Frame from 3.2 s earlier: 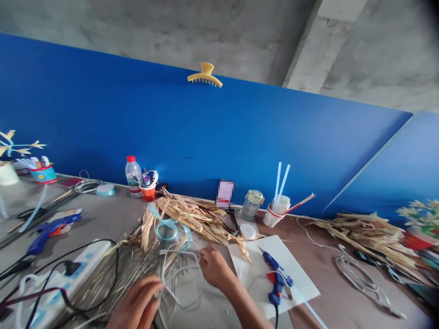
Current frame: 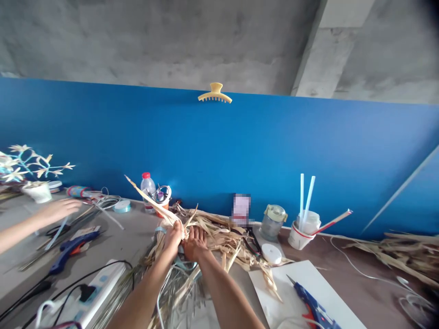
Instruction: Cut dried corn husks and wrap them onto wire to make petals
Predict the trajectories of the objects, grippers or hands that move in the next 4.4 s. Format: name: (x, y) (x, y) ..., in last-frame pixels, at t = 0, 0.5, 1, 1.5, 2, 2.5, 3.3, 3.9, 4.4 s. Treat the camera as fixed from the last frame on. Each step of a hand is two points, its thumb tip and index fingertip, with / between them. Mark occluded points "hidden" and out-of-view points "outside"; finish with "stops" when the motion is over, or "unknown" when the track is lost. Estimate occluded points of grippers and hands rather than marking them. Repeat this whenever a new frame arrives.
long dried corn husk: (160, 208) (244, 205) (193, 201) (232, 228) (249, 258) (228, 269) (258, 287) (252, 311) (240, 322)
left hand: (180, 220)/(185, 229) (221, 228)/(222, 237) (194, 217)/(193, 218) (227, 246)/(226, 243) (237, 272)/(236, 272) (231, 287)/(230, 300) (245, 314)/(241, 308) (225, 317)/(226, 326) unknown

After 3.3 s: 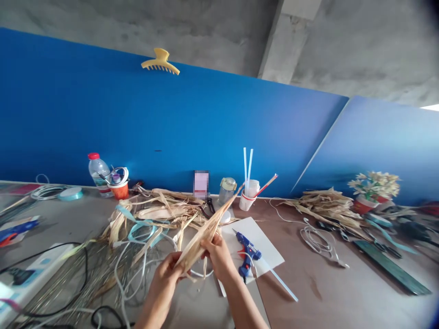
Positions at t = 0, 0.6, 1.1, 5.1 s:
long dried corn husk: (202, 239) (190, 253) (180, 262) hidden
left hand: (187, 258)/(187, 255) (166, 261)/(168, 268) unknown
right hand: (200, 241)/(202, 241) (199, 235)/(198, 247) (187, 253)/(186, 265) (129, 176)/(126, 177)

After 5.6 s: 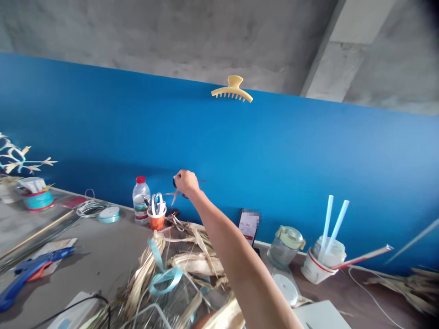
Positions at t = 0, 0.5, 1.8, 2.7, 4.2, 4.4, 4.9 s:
long dried corn husk: hidden outside outside (261, 323) (259, 314) (259, 315) (269, 319)
black-handled scissors: (176, 191) (250, 232) (301, 315) outside outside outside (297, 328)
right hand: (176, 177)/(175, 180) (277, 230)/(272, 232) outside/(288, 305) outside/(276, 319) outside/(278, 317) outside/(282, 312) (286, 328)/(290, 308)

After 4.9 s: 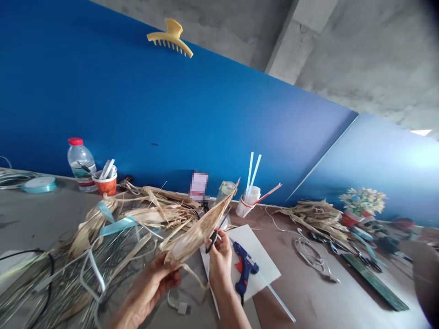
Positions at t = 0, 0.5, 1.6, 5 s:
long dried corn husk: (196, 236) (189, 256) (94, 248) hidden
black-handled scissors: (215, 237) (204, 242) (215, 231) (171, 277)
left hand: (181, 260)/(180, 255) (183, 282)/(182, 280) (152, 242)/(143, 244) unknown
right hand: (207, 238)/(214, 229) (194, 254)/(198, 236) (214, 241)/(218, 227) (166, 280)/(166, 278)

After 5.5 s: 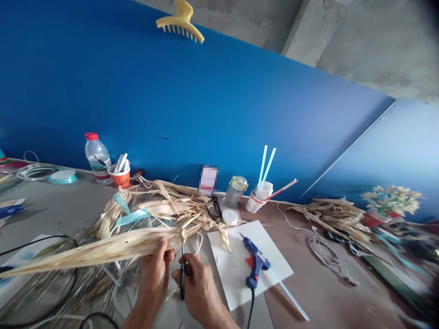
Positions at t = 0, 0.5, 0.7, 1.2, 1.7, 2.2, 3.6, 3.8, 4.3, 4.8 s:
long dried corn husk: (108, 250) (113, 245) (112, 242) (177, 227) (200, 235) (205, 233) (209, 232) (208, 233) (185, 221) (186, 223)
black-handled scissors: (182, 268) (188, 264) (189, 263) (214, 241) (213, 248) (210, 249) (217, 248) (209, 252) (213, 240) (204, 261)
left hand: (169, 234)/(166, 254) (174, 237)/(169, 256) (175, 237)/(169, 257) (195, 258)/(193, 259) (196, 256)/(200, 252) (197, 259)/(198, 254) (194, 249)/(194, 240) (187, 243)/(190, 237) (169, 235)/(168, 232) (158, 234)/(162, 234)
right hand: (178, 273)/(178, 271) (182, 267)/(183, 266) (181, 267)/(184, 269) (205, 249)/(207, 234) (202, 254)/(205, 239) (203, 244)/(208, 232) (209, 240)/(213, 234) (204, 244)/(206, 237) (203, 244)/(208, 238) (195, 264)/(197, 256)

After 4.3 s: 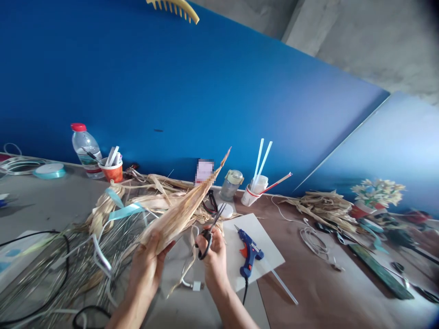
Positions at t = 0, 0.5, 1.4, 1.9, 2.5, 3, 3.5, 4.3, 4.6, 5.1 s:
black-handled scissors: (209, 233) (199, 254) (192, 256) (190, 252) (191, 255) stops
left hand: (163, 229)/(162, 227) (152, 228)/(156, 228) (158, 231)/(163, 230) unknown
right hand: (198, 237)/(203, 231) (190, 256)/(192, 249) (186, 262)/(185, 255) (185, 262)/(184, 253) stops

